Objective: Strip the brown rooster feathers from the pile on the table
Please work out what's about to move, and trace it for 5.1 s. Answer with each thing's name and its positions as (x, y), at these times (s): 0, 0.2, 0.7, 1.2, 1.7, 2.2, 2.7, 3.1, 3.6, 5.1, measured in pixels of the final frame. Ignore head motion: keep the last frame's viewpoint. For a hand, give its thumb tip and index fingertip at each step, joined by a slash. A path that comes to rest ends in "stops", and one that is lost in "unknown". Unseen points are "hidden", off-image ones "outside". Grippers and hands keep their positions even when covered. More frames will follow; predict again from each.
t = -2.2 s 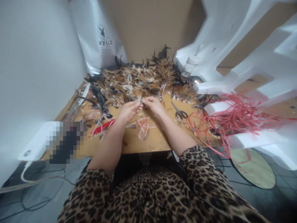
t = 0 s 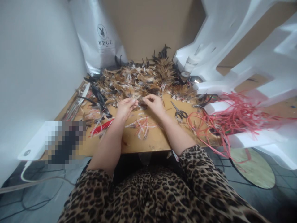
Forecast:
small bunch of brown rooster feathers: (136, 97) (138, 97) (138, 98) (138, 100) (138, 100) (138, 100) (136, 99) (137, 99) (141, 101) (138, 100)
left hand: (136, 100)/(136, 100) (140, 102)/(139, 102) (140, 104)/(140, 104) (142, 105)/(142, 106) (143, 106)/(143, 107) (143, 106)/(142, 107) (136, 100)/(136, 102) (137, 101)/(137, 101) (142, 106)/(142, 106) (138, 103)/(137, 102)
right hand: (143, 99)/(144, 101) (141, 100)/(141, 102) (142, 100)/(144, 102) (141, 102)/(142, 103) (140, 102)/(142, 104) (142, 102)/(144, 103) (149, 107)/(148, 106) (149, 103)/(149, 104) (149, 99)/(150, 100) (145, 103)/(143, 98)

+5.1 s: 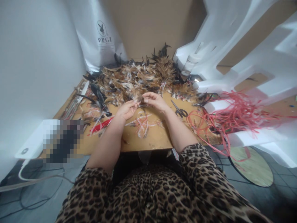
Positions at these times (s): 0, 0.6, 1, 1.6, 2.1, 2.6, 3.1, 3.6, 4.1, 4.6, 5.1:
left hand: (138, 102)/(137, 101) (141, 104)/(142, 103) (142, 105)/(142, 106) (136, 99)/(136, 100) (137, 102)/(138, 101) (135, 98)/(136, 98) (141, 101)/(141, 101) (142, 102)/(142, 103) (139, 101)/(139, 102) (134, 97)/(134, 98) (134, 97)/(134, 98)
right hand: (145, 101)/(143, 97) (144, 98)/(147, 100) (143, 99)/(146, 100) (146, 108)/(145, 108) (148, 100)/(145, 99) (145, 96)/(145, 98) (142, 98)/(146, 101) (141, 99)/(144, 101) (145, 97)/(145, 99) (147, 104)/(145, 102) (147, 104)/(146, 105)

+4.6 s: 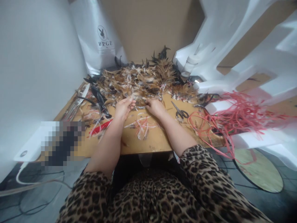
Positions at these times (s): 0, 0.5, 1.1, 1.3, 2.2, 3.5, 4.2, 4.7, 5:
left hand: (133, 98)/(133, 100) (133, 99)/(134, 99) (138, 104)/(139, 104) (138, 103)/(138, 103) (139, 102)/(140, 102) (130, 97)/(130, 98) (131, 98)/(131, 97) (132, 98)/(133, 99) (135, 100)/(135, 99)
right hand: (147, 106)/(145, 104) (147, 105)/(146, 106) (144, 102)/(144, 104) (145, 101)/(143, 101) (141, 101)/(142, 102) (144, 105)/(144, 105) (149, 101)/(147, 100) (146, 104)/(146, 104) (147, 105)/(146, 106)

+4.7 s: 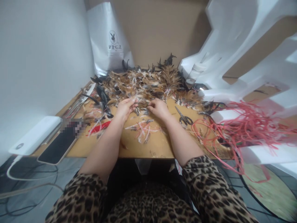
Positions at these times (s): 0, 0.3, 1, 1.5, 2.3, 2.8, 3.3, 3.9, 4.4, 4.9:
small bunch of brown rooster feathers: (138, 98) (139, 99) (141, 103) (138, 98) (143, 101) (144, 101) (144, 101) (144, 101) stops
left hand: (136, 99)/(136, 100) (139, 101)/(138, 101) (144, 106)/(142, 107) (135, 101)/(134, 100) (143, 103)/(142, 104) (144, 106)/(144, 106) (143, 105)/(143, 105) (144, 106)/(143, 107) (142, 105)/(142, 105) (142, 105)/(141, 105)
right hand: (149, 107)/(149, 107) (150, 107)/(149, 109) (148, 104)/(146, 105) (143, 103)/(144, 102) (144, 101)/(147, 104) (145, 100)/(148, 105) (145, 101)/(148, 105) (144, 101)/(149, 106) (144, 102)/(147, 105) (144, 103)/(146, 105)

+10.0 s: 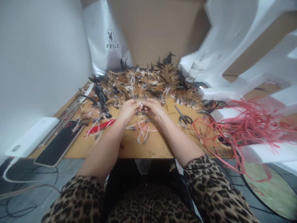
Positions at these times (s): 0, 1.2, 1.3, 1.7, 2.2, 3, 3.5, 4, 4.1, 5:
left hand: (143, 103)/(141, 104) (143, 105)/(143, 106) (143, 105)/(143, 106) (144, 107)/(144, 107) (145, 107)/(144, 108) (144, 108)/(145, 110) (145, 107)/(144, 111) (140, 101)/(140, 103) (140, 102)/(140, 103) (143, 109)/(144, 110)
right hand: (141, 102)/(145, 104) (143, 100)/(146, 103) (144, 100)/(146, 103) (144, 100)/(146, 103) (142, 102)/(143, 104) (139, 103)/(143, 107) (141, 102)/(145, 107) (150, 113)/(148, 111) (150, 114)/(148, 113) (151, 104)/(148, 104)

